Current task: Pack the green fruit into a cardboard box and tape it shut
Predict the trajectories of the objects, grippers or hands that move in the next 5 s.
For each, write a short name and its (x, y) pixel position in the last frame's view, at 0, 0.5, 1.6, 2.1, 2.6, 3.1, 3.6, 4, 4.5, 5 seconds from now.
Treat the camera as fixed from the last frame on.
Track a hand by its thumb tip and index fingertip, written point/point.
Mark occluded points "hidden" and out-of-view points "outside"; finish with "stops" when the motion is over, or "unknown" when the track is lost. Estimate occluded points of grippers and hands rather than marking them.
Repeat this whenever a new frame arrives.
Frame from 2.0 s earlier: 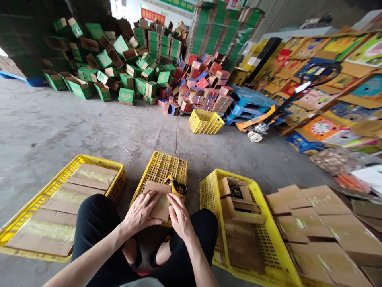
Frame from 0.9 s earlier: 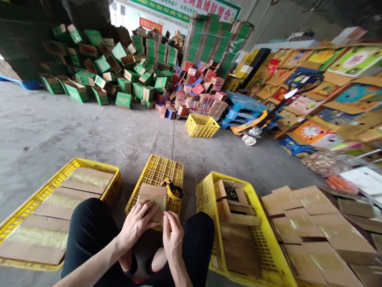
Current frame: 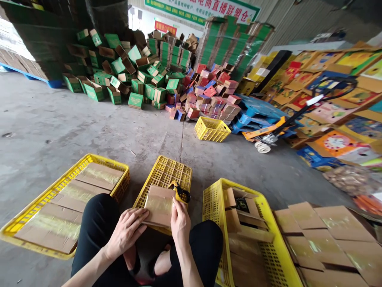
taped brown cardboard box: (159, 206) (160, 205) (160, 211) (147, 205) (155, 211) stops
left hand: (144, 225)/(149, 213) (146, 223)/(149, 213) (149, 207)/(149, 198) (131, 200)/(133, 193) (131, 202)/(135, 203) (143, 218)/(141, 202) (146, 217)/(146, 203) (145, 210)/(146, 200) (145, 214)/(147, 202) (149, 219)/(147, 202)
right hand: (175, 206)/(172, 197) (160, 208)/(154, 198) unknown

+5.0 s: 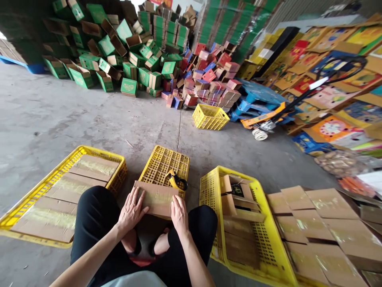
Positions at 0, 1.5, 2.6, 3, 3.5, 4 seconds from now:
left hand: (148, 207)/(145, 191) (135, 212)/(136, 198) (147, 215)/(153, 203) (136, 214)/(146, 200) (143, 213)/(140, 197) (147, 206)/(146, 192)
right hand: (173, 204)/(172, 195) (168, 218)/(178, 204) (163, 214)/(166, 204) (157, 209)/(155, 200) (163, 207)/(164, 199) (152, 203)/(148, 193)

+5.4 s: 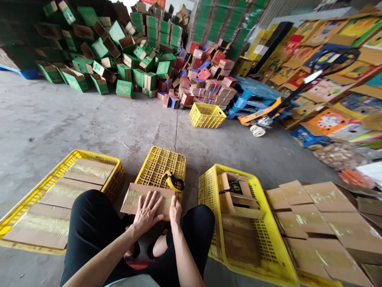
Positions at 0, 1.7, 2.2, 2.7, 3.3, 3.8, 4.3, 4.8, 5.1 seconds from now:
taped brown cardboard box: (149, 202) (151, 201) (150, 202) (164, 204) (150, 191) (153, 197) (156, 196) stops
left hand: (162, 213)/(162, 197) (134, 193)/(131, 189) (132, 192)/(131, 190) (148, 188)/(147, 190) (140, 182)/(141, 171) (146, 180)/(149, 175) (150, 205)/(153, 192) (157, 206)/(158, 191) (159, 204)/(159, 187)

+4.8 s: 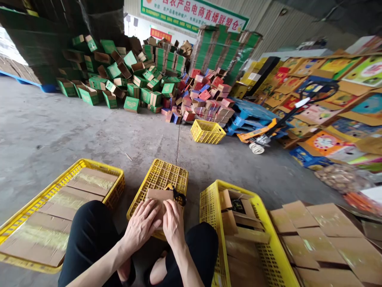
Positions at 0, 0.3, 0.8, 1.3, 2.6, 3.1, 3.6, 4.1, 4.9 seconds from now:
left hand: (160, 221)/(161, 205) (162, 218)/(162, 201) (152, 229)/(156, 211) (151, 230)/(156, 216) (160, 220)/(163, 207) (162, 229)/(165, 209) (156, 224)/(161, 209) (153, 218)/(155, 205) (146, 223)/(148, 212)
right hand: (169, 212)/(163, 201) (167, 209)/(162, 199) (160, 224)/(158, 210) (156, 225)/(150, 209) (168, 224)/(170, 210) (171, 225)/(171, 212) (166, 209)/(163, 200) (157, 209)/(151, 200) (151, 213)/(145, 202)

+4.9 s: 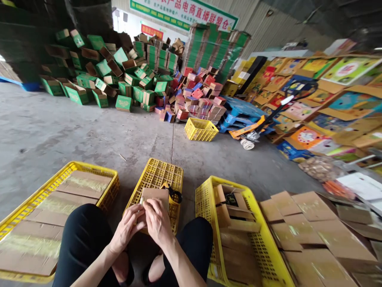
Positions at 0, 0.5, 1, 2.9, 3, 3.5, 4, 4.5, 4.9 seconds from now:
taped brown cardboard box: (154, 207) (154, 208) (139, 213) (151, 213) stops
left hand: (142, 221)/(145, 211) (144, 219)/(146, 211) (140, 219)/(145, 203) (137, 215)/(129, 196) (138, 216)/(129, 196) (145, 221)/(143, 203) (145, 224)/(147, 207) (148, 231)/(146, 211) (146, 238)/(151, 222)
right hand: (147, 211)/(140, 201) (163, 218)/(164, 202) (140, 225)/(149, 207) (161, 220)/(174, 206) (162, 218)/(174, 204) (155, 217)/(165, 206) (146, 222)/(151, 207) (150, 231)/(160, 216) (151, 234)/(151, 221)

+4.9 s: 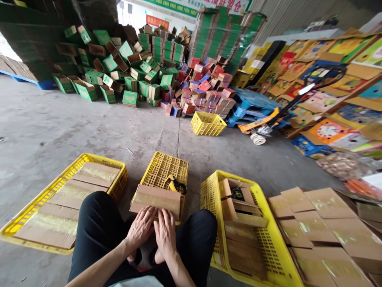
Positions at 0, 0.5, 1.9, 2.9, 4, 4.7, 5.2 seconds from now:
taped brown cardboard box: (156, 203) (156, 202) (158, 200) (156, 193) (50, 210) (97, 164) (102, 165)
left hand: (153, 225)/(157, 211) (152, 215)/(152, 199) (144, 204)/(142, 191) (132, 188)/(132, 179) (11, 195)/(15, 194) (79, 151)/(76, 151) (81, 153)/(80, 153)
right hand: (157, 221)/(157, 210) (153, 215)/(159, 200) (169, 211)/(176, 200) unknown

